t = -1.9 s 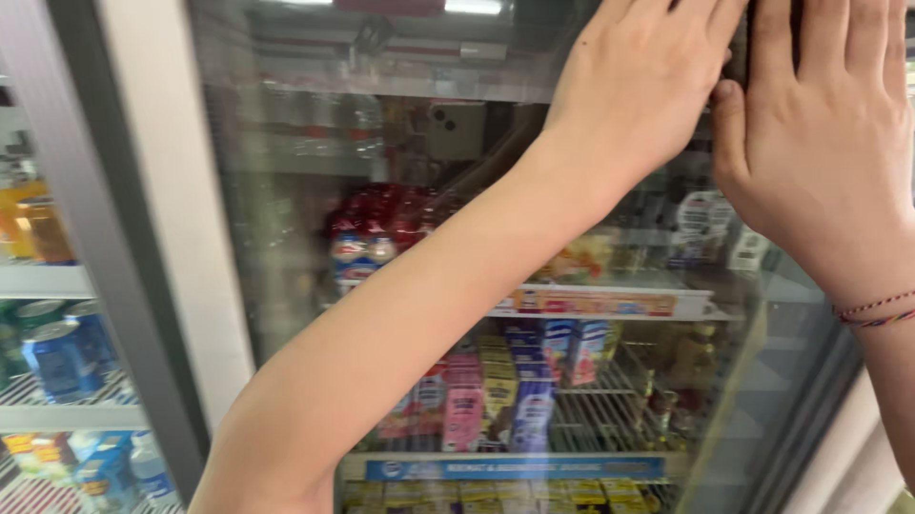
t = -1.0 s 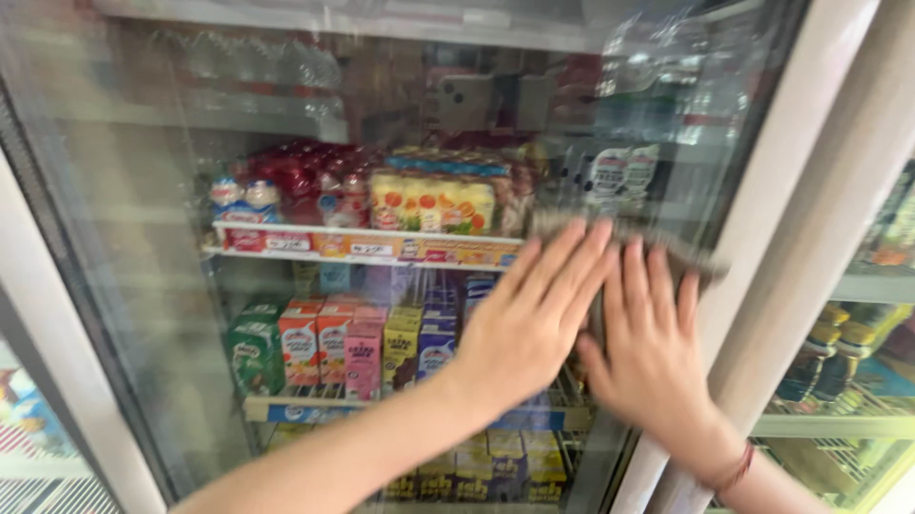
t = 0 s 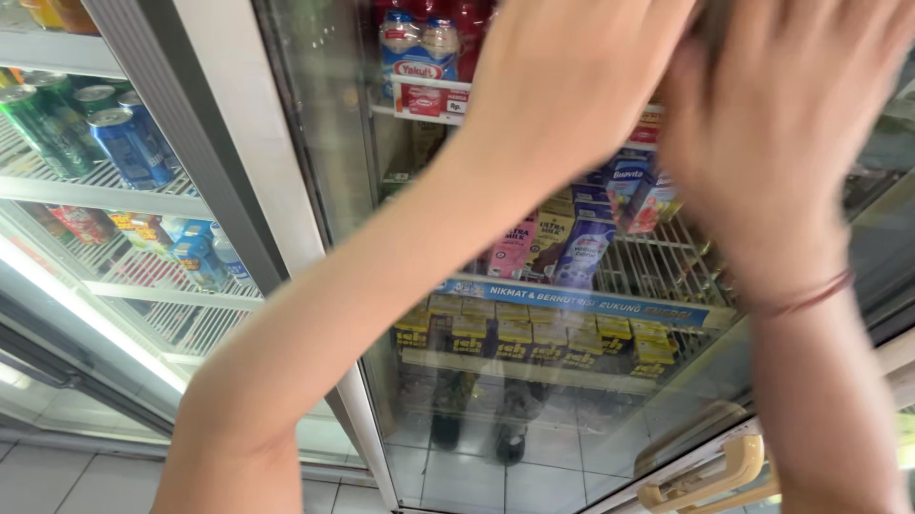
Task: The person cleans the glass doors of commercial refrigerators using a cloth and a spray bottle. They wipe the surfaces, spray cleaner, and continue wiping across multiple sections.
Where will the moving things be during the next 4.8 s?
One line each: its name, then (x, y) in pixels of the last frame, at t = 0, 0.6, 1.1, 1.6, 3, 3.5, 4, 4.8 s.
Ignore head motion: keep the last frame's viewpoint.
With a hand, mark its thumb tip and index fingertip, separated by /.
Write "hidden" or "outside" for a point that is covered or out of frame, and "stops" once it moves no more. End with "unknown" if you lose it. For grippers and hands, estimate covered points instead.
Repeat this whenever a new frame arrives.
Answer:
olive-grey cloth: (709, 26) (432, 35) (438, 343) (525, 140) (687, 336) (744, 346) (821, 255) (705, 305)
left hand: (621, 76)/outside (404, 80)/outside (422, 363)/(432, 334) (502, 161)/(509, 99) (673, 361)/(685, 326) (753, 365)/(772, 335) (833, 313)/(839, 273) (679, 324)/(705, 302)
right hand: (674, 108)/outside (430, 70)/outside (435, 371)/(438, 334) (509, 174)/(542, 99) (711, 367)/(702, 328) (758, 381)/(763, 339) (821, 328)/(877, 273) (650, 351)/(681, 318)

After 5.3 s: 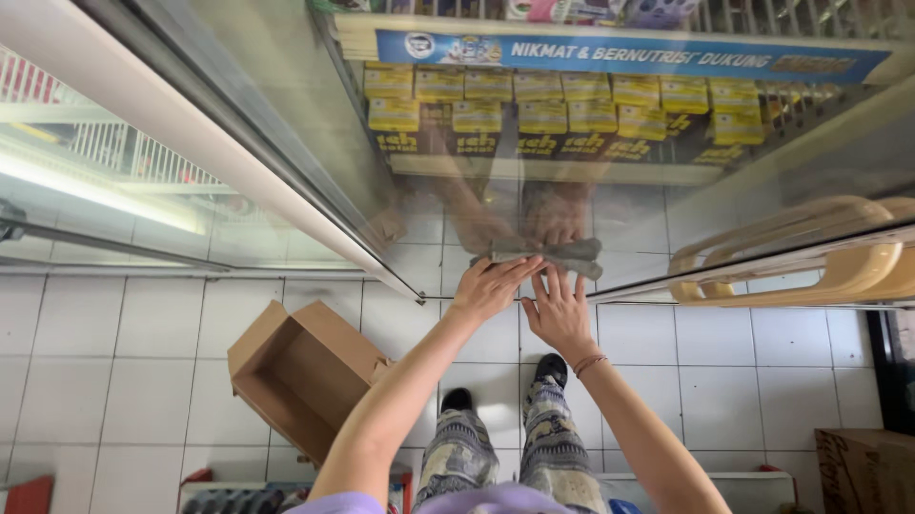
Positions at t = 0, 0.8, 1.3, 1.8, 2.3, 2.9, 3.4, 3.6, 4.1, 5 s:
olive-grey cloth: (543, 258) (402, 217) (425, 276) (434, 312) (616, 295) (550, 250) (497, 291) (610, 250) (648, 295) (539, 310)
left hand: (522, 271)/(551, 260) (384, 243)/(388, 217) (421, 285)/(420, 276) (455, 310)/(419, 298) (607, 307)/(635, 304) (577, 275)/(591, 267) (513, 297)/(524, 297) (630, 271)/(655, 257) (631, 305)/(666, 309) (536, 314)/(560, 316)
right hand: (524, 299)/(536, 268) (414, 260)/(393, 226) (434, 303)/(423, 282) (494, 338)/(485, 331) (587, 337)/(597, 329) (592, 317)/(627, 311) (591, 326)/(615, 314) (593, 328)/(613, 312) (632, 354)/(644, 343) (558, 348)/(559, 334)

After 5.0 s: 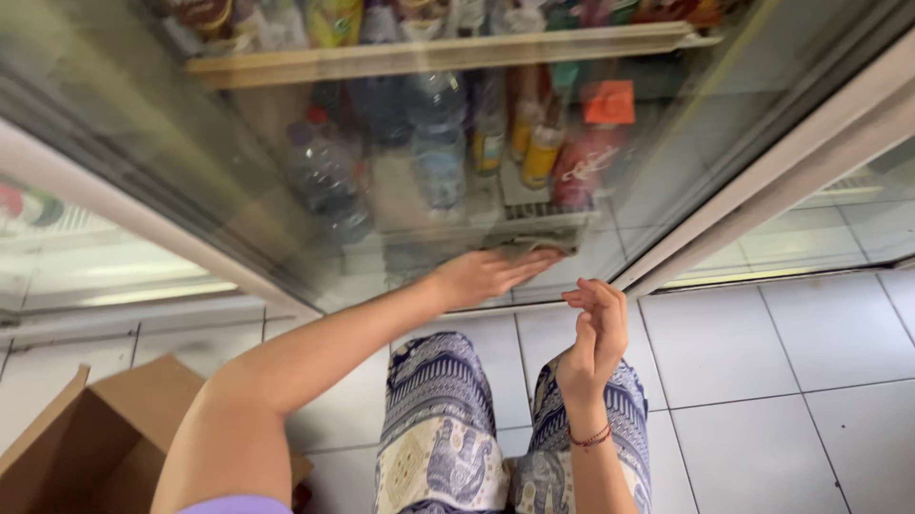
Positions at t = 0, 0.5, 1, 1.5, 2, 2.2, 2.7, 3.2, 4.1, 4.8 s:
olive-grey cloth: (532, 248) (455, 278) (405, 297) (371, 310) (329, 205) (445, 258) (462, 184) (501, 276) (550, 248) (553, 273)
right hand: (586, 314)/(582, 285) (508, 305)/(500, 283) (494, 301)/(482, 284) (484, 291)/(475, 282) (515, 287)/(502, 279) (532, 283)/(520, 271) (577, 286)/(567, 271) (609, 292)/(600, 275) (632, 294)/(626, 277) (644, 300)/(639, 285)

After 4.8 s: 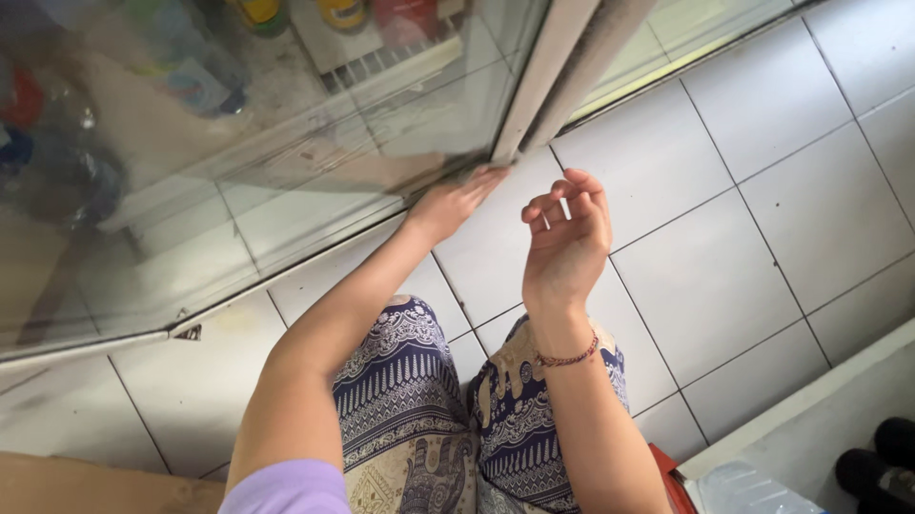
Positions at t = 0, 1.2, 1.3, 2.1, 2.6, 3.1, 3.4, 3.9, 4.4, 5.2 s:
olive-grey cloth: (452, 174) outside outside (209, 381) hidden hidden hidden hidden hidden hidden
left hand: (471, 192)/(504, 163) outside (66, 318)/outside (238, 349)/(223, 337) unknown
right hand: (578, 197)/(566, 176) (317, 296)/(300, 304) (319, 298)/(302, 305) (308, 320)/(294, 325) outside unknown

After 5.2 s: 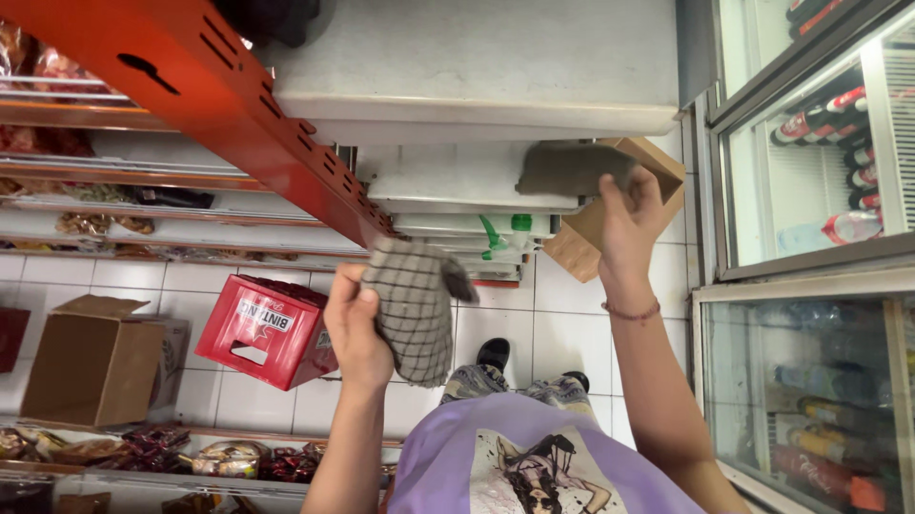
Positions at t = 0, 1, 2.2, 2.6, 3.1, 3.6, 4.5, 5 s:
olive-grey cloth: (575, 168) (522, 175) hidden hidden hidden hidden hidden hidden
checkered cloth: (412, 308) (692, 322) outside outside hidden hidden hidden hidden
left hand: (375, 288)/(384, 280) (762, 312)/(761, 293) outside outside unknown
right hand: (613, 180)/(624, 167) (760, 333)/(768, 327) outside outside unknown

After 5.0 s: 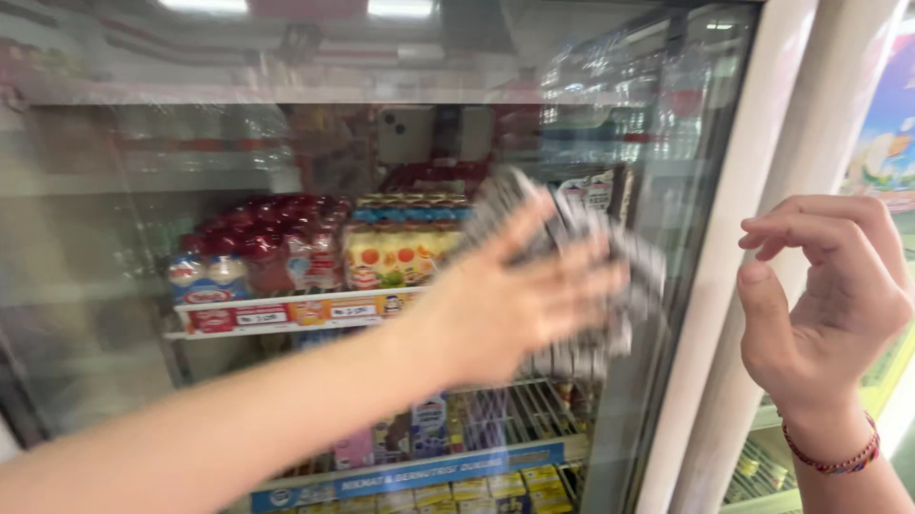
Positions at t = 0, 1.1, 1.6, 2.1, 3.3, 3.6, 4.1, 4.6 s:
checkered cloth: (560, 274) (456, 138) (330, 278) outside outside outside outside (534, 420)
left hand: (537, 306)/(625, 277) (498, 242)/(540, 169) (353, 352)/(380, 312) outside outside outside outside (549, 461)/(539, 415)
right hand: (745, 245)/(757, 230) (686, 346)/(687, 323) (563, 402)/(559, 380) (402, 501)/(392, 477) outside outside outside outside

